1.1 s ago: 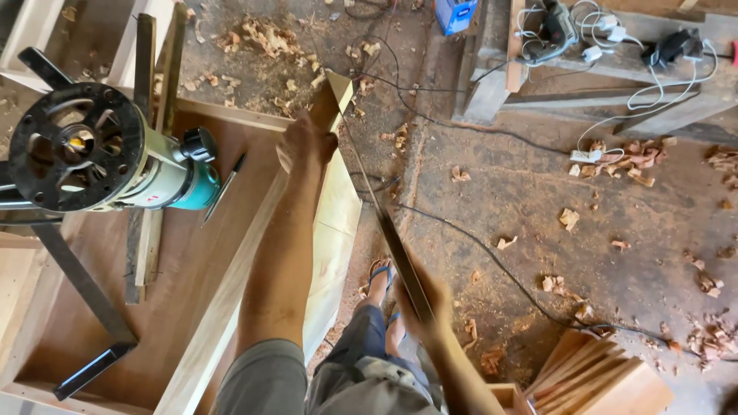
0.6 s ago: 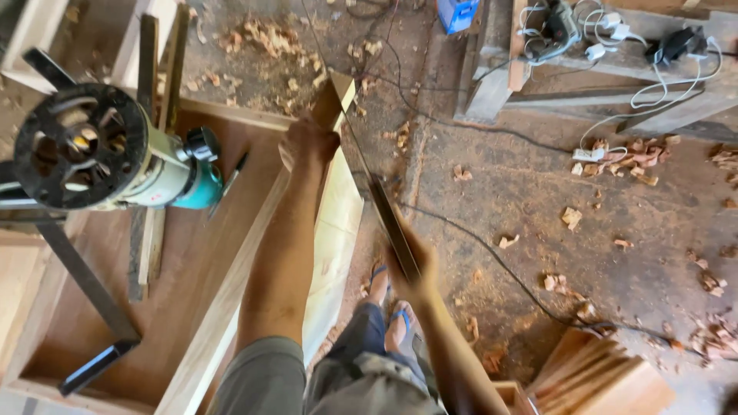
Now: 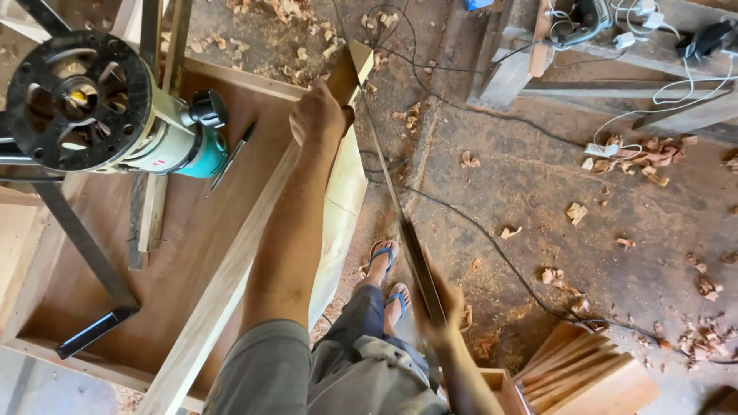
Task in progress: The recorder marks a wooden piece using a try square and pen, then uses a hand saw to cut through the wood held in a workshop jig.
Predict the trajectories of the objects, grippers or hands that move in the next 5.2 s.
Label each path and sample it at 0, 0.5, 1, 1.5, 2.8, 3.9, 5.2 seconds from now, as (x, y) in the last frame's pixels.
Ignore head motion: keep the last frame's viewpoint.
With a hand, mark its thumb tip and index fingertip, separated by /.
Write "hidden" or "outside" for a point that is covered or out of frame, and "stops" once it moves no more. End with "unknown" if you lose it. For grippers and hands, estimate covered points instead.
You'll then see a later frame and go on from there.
hand saw with dark handle: (405, 222) (395, 195) (377, 139) (370, 118) (423, 273) (415, 258) (374, 139)
long pale wooden moulding strip: (244, 254) (245, 251) (245, 242) (241, 247) (251, 242) (232, 259) (240, 238)
left hand: (331, 102)/(323, 100) (332, 101)/(323, 95) (340, 114)/(321, 101) (330, 110)/(318, 104) (339, 118)/(325, 110) (330, 103)/(319, 89) (324, 107)/(310, 91)
right hand: (419, 266)/(417, 242) (409, 248)/(416, 216) (391, 211)/(403, 178) (388, 201)/(399, 168) (425, 305)/(435, 273) (428, 285)/(425, 262) (392, 209)/(399, 180)

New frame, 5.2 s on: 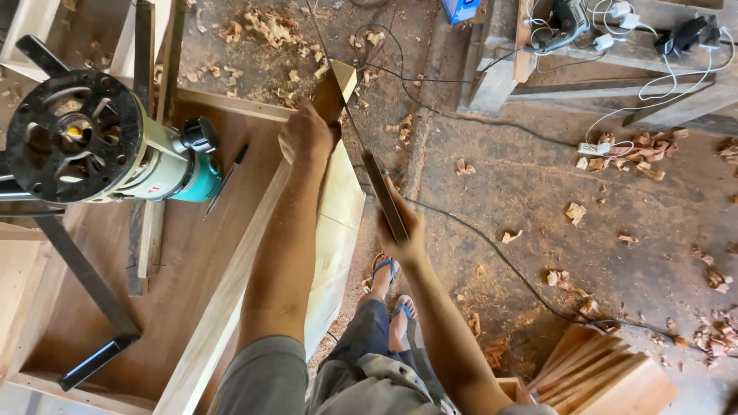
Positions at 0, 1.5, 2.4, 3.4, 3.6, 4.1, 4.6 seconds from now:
hand saw with dark handle: (367, 156) (393, 224) (380, 210) (358, 173) (383, 198) (485, 278) hidden
long pale wooden moulding strip: (244, 254) (248, 268) (244, 265) (246, 282) (242, 279) (258, 264) (257, 258)
left hand: (322, 127)/(307, 112) (334, 135)/(313, 113) (327, 130)/(307, 126) (333, 146)/(307, 139) (333, 149)/(306, 134) (331, 174)/(304, 134) (325, 142)/(310, 147)
right hand: (387, 220)/(392, 193) (405, 268)/(409, 244) (401, 270)/(409, 239) (370, 209)/(375, 183) (394, 234)/(399, 216) (484, 289)/(485, 286) (567, 271)/(571, 278)

